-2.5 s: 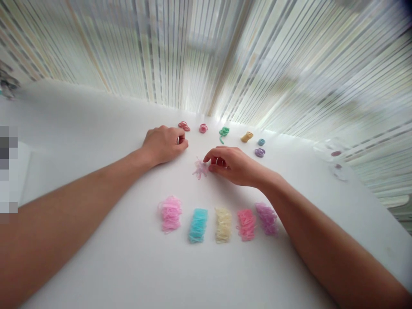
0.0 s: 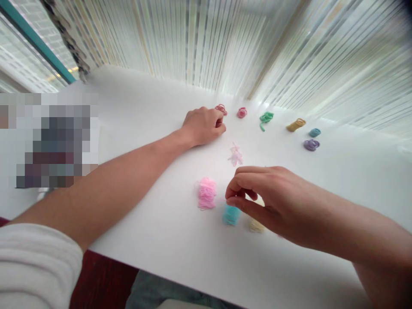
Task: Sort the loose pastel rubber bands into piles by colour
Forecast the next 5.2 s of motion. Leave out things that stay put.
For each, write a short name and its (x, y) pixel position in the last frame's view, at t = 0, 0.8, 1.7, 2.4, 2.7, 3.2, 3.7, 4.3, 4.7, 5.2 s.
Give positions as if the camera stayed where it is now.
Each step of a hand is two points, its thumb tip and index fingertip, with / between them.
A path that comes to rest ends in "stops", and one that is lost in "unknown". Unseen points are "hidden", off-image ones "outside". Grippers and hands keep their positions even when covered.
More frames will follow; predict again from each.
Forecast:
thin pink rubber band: (225, 202) (212, 199) (210, 198) hidden hidden hidden hidden hidden hidden hidden
right hand: (232, 198)/(233, 208) (223, 199)/(220, 207) (224, 199)/(221, 206) (272, 155)/(276, 160) (272, 150)/(280, 154) (265, 150)/(266, 152) (258, 150)/(255, 149) (250, 144)/(248, 144) (243, 147)/(239, 148) (240, 146)/(239, 148)

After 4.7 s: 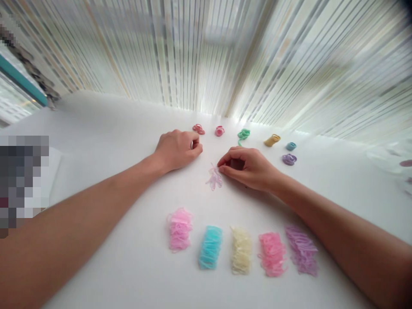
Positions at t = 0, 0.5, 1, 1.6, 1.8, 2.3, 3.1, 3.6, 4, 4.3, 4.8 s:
thin pink rubber band: hidden hidden hidden (215, 169) (217, 171) (208, 167) (227, 154) (225, 169) (240, 180) (243, 181) (239, 180)
right hand: (222, 169)/(220, 169) (220, 167)/(220, 169) (216, 170)/(216, 169) (218, 170)/(216, 172) (220, 170)/(220, 174) (214, 167)/(216, 170) (224, 154)/(230, 155) (226, 168)/(231, 172) (246, 182)/(249, 185) (249, 187)/(249, 186) (246, 182)/(246, 184)

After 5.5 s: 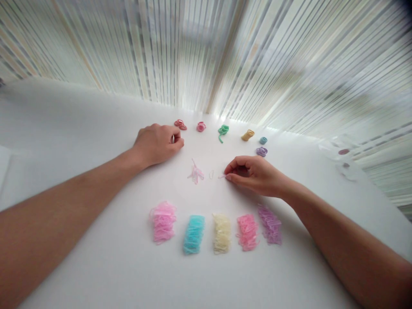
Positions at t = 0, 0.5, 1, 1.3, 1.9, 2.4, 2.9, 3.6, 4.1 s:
thin pink rubber band: (221, 177) (223, 178) (214, 201) (215, 193) (216, 192) (228, 173) (202, 196) (161, 221) hidden
right hand: (227, 178)/(227, 177) (225, 181)/(229, 179) (220, 196)/(224, 203) (227, 184)/(232, 191) (222, 192)/(220, 193) (229, 173)/(235, 179) (206, 195)/(213, 200) (170, 218)/(167, 229) (177, 215)/(175, 224)

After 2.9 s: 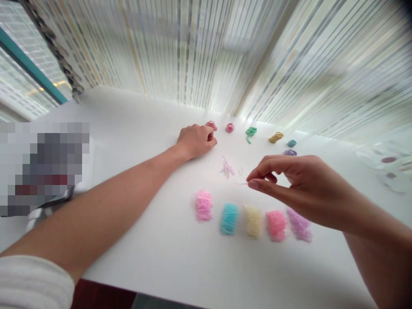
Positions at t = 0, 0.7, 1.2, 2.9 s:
thin pink rubber band: (242, 184) (203, 202) hidden hidden
right hand: (248, 182)/(251, 188) (211, 200)/(209, 208) (218, 198)/(217, 205) (281, 183)/(290, 185)

